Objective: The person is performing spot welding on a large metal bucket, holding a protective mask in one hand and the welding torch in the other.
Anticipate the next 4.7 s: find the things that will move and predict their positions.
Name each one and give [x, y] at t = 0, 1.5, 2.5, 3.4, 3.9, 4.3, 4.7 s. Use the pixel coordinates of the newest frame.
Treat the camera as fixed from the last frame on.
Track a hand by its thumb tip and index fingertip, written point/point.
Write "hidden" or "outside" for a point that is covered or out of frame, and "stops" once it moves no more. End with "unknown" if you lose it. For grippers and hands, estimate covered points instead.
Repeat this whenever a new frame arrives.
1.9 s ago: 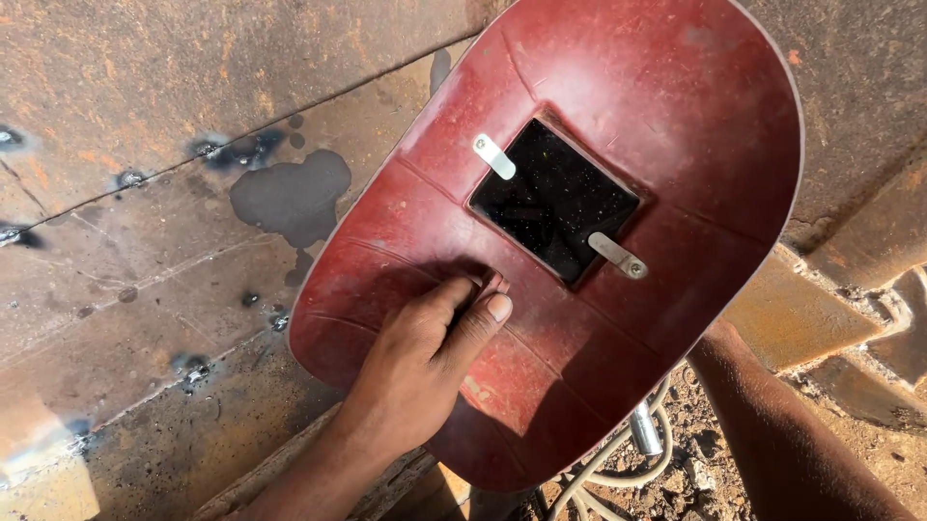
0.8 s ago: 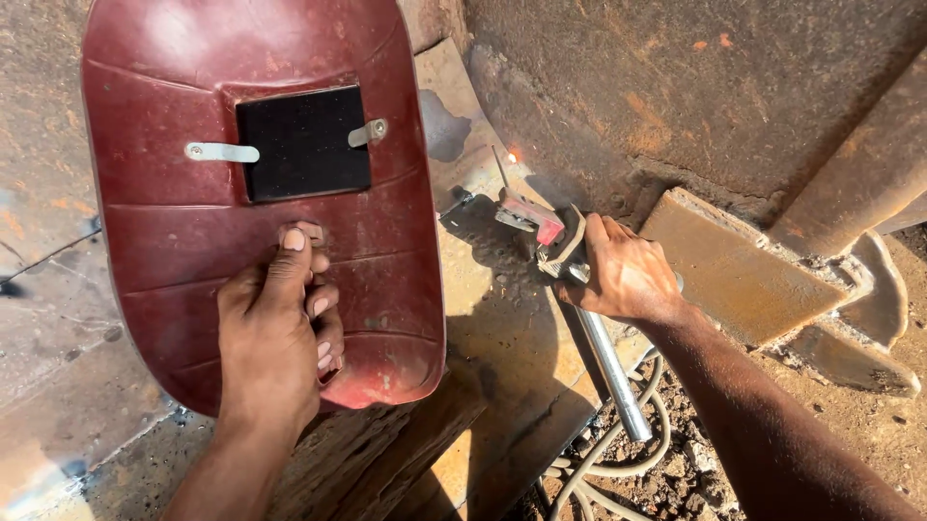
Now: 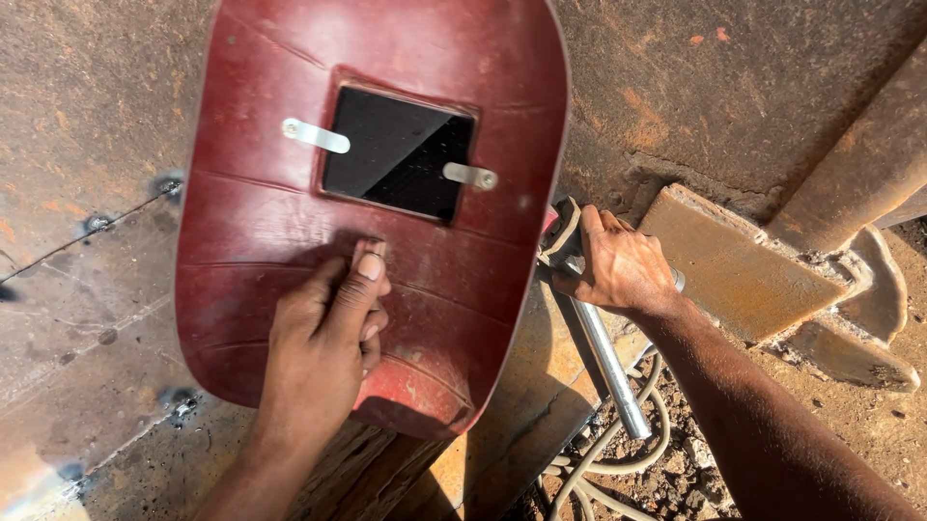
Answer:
red welding mask: [377, 195] [274, 204] [449, 217] [508, 238] [444, 216] [232, 209] [272, 202]
welding torch (electrode holder with rod): [561, 234] [591, 207] hidden hidden hidden [570, 209] [568, 209]
left hand: [372, 264]/[390, 289] [285, 240]/[318, 278] [430, 284]/[438, 309] [470, 309]/[472, 298] [417, 284]/[424, 296] [251, 237]/[291, 275] [283, 242]/[318, 288]
right hand: [552, 275]/[592, 231] [572, 262]/[602, 195] [552, 277]/[567, 191] [538, 264]/[561, 196] [554, 255]/[579, 193] [548, 261]/[579, 201] [547, 261]/[585, 206]

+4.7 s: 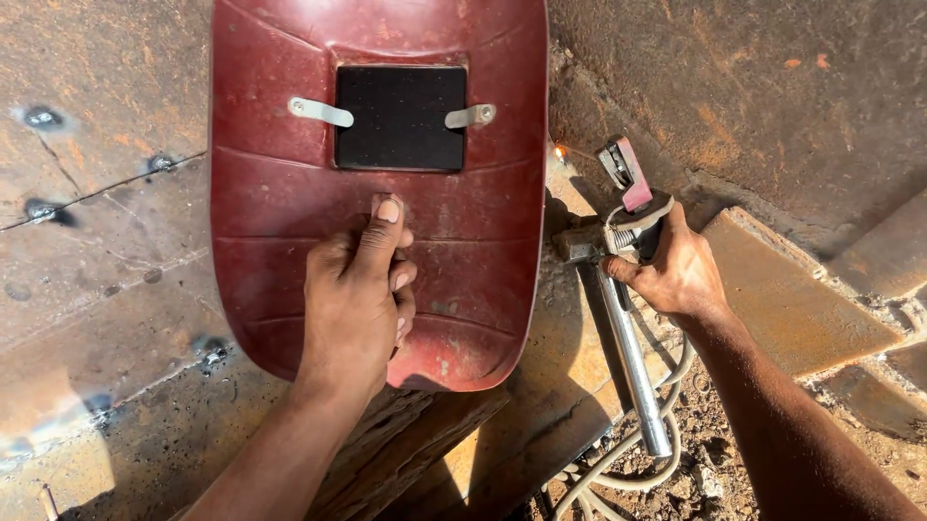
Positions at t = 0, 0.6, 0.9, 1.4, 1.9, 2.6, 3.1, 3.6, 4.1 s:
red welding mask: [384, 162] [565, 214] [593, 236] [589, 233] [387, 165] [386, 164] [409, 166] [582, 234] [576, 227]
left hand: [389, 201]/[408, 252] [526, 280]/[518, 272] [551, 301]/[541, 306] [547, 298]/[538, 301] [395, 211]/[415, 258] [391, 201]/[411, 254] [410, 205]/[425, 257] [550, 291]/[537, 298] [544, 285]/[534, 288]
right hand: [607, 266]/[654, 217] [614, 258]/[658, 218] [611, 257]/[652, 213] [620, 250]/[659, 198] [618, 261]/[658, 209] [609, 263]/[650, 209] [608, 264]/[651, 210] [621, 248]/[661, 208] [622, 250]/[659, 208]

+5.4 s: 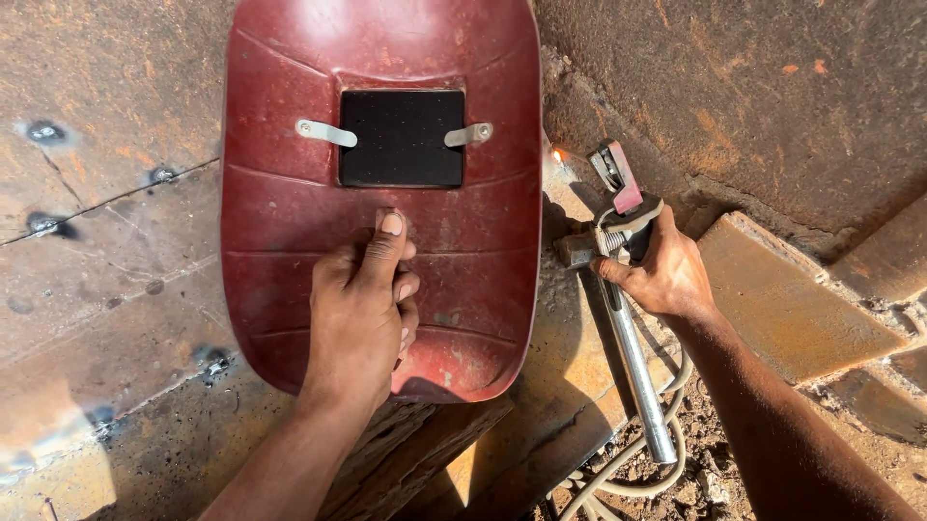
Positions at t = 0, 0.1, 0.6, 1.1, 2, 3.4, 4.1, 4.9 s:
red welding mask: [385, 178] [392, 177] [533, 235] [526, 240] [372, 174] [526, 212] [580, 227] [428, 139]
welding torch (electrode holder with rod): [629, 219] [628, 217] hidden hidden [642, 214] hidden hidden [716, 226]
left hand: [391, 216]/[412, 265] [399, 217]/[418, 259] [516, 280]/[503, 278] [524, 270]/[504, 280] [388, 206]/[410, 255] [507, 254]/[488, 255] [544, 275]/[534, 284] [440, 204]/[450, 234]
right hand: [600, 270]/[641, 222] [599, 268]/[640, 222] [629, 240]/[638, 208] [620, 254]/[639, 210] [607, 257]/[647, 206] [636, 221]/[638, 200] [619, 234]/[636, 200] [665, 275]/[706, 215]

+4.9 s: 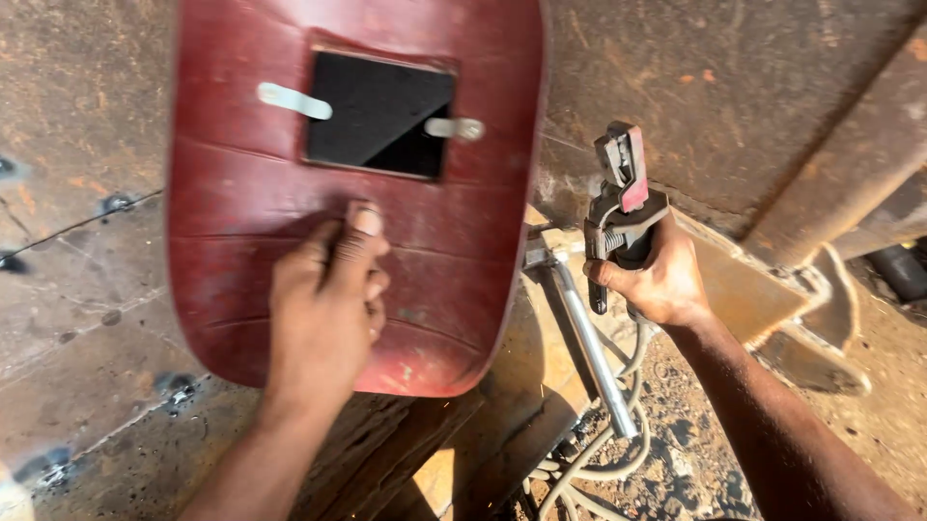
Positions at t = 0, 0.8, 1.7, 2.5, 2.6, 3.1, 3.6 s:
red welding mask: [359, 162] [383, 159] [383, 159] [403, 152] [359, 158] outside outside
welding torch (electrode holder with rod): [630, 220] outside [874, 466] [838, 458] [864, 452] outside [678, 270]
left hand: [371, 224]/[386, 250] [418, 225]/[434, 272] [416, 219]/[429, 273] [443, 206]/[453, 265] [395, 202]/[412, 256] outside outside
right hand: [593, 268]/[623, 211] outside [823, 466]/[844, 464] [779, 464]/[813, 445] [823, 462]/[840, 447] [892, 453]/outside [639, 359]/[676, 291]

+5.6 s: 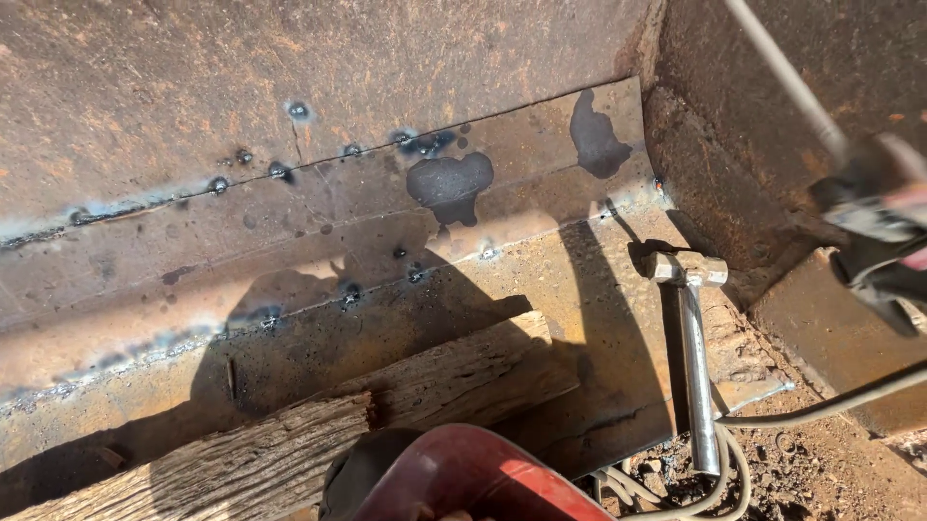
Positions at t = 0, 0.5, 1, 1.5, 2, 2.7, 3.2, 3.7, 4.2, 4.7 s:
red welding mask: hidden [472, 294] [491, 166] [510, 165] [639, 230] [628, 239] [606, 214] [516, 172] [528, 174] [649, 236]
welding torch (electrode holder with rod): hidden [872, 190] [730, 247] [720, 245] [755, 264] [803, 291] [764, 263] [745, 252] [745, 247] hidden

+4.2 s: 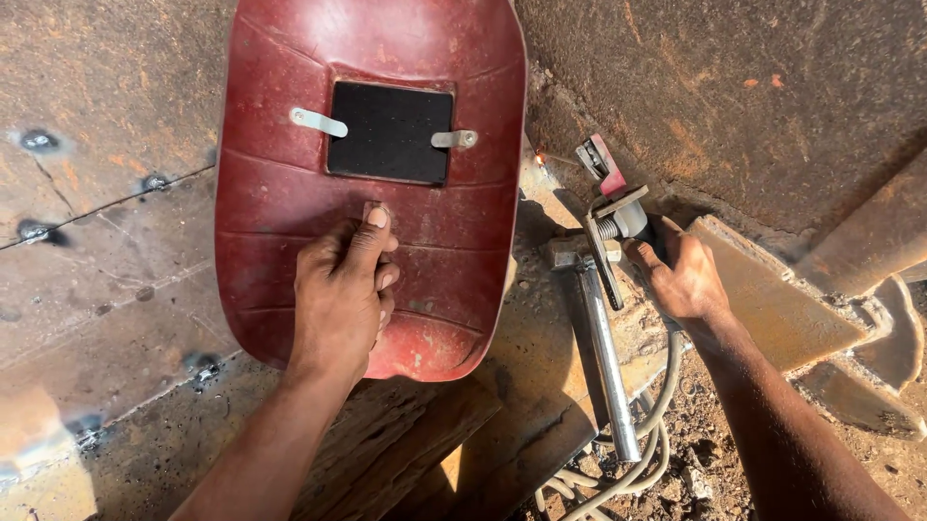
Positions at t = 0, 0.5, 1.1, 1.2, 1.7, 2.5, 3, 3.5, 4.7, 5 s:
red welding mask: [372, 171] [524, 219] [520, 216] [515, 213] [345, 174] [360, 171] [495, 201] [540, 223] [330, 164] [333, 161]
welding torch (electrode holder with rod): [621, 210] hidden hidden hidden [625, 202] [627, 203] [662, 247] hidden [621, 200] [621, 195]
left hand: [380, 211]/[392, 256] [495, 269]/[495, 290] [493, 270]/[485, 302] [488, 266]/[483, 295] [359, 207]/[377, 254] [368, 208]/[387, 258] [470, 253]/[475, 271] [505, 278]/[503, 294] [344, 197]/[361, 246] [346, 192]/[365, 241]
right hand: [633, 245]/[644, 230] [639, 258]/[644, 234] [647, 262]/[644, 245] [644, 253]/[644, 241] [638, 238]/[645, 221] [637, 239]/[647, 226] [642, 243]/[650, 231] [636, 270]/[642, 244] [630, 236]/[643, 217] [630, 232]/[644, 220]

